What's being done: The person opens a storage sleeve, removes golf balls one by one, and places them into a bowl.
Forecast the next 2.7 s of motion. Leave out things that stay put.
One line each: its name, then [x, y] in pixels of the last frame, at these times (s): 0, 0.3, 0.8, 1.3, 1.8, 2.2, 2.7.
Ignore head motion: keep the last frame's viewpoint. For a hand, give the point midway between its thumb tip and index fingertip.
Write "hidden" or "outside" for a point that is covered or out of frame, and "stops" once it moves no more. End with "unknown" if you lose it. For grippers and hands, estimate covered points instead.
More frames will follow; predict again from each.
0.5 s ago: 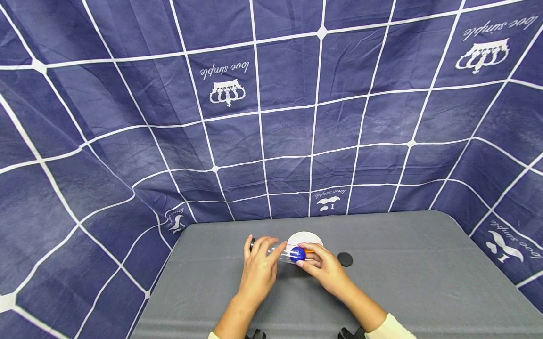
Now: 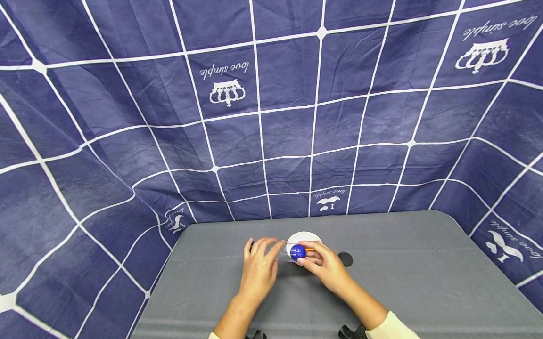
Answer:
blue golf ball: [298, 252] [300, 249] [304, 246] [307, 250] [309, 255] [308, 255] [304, 258]

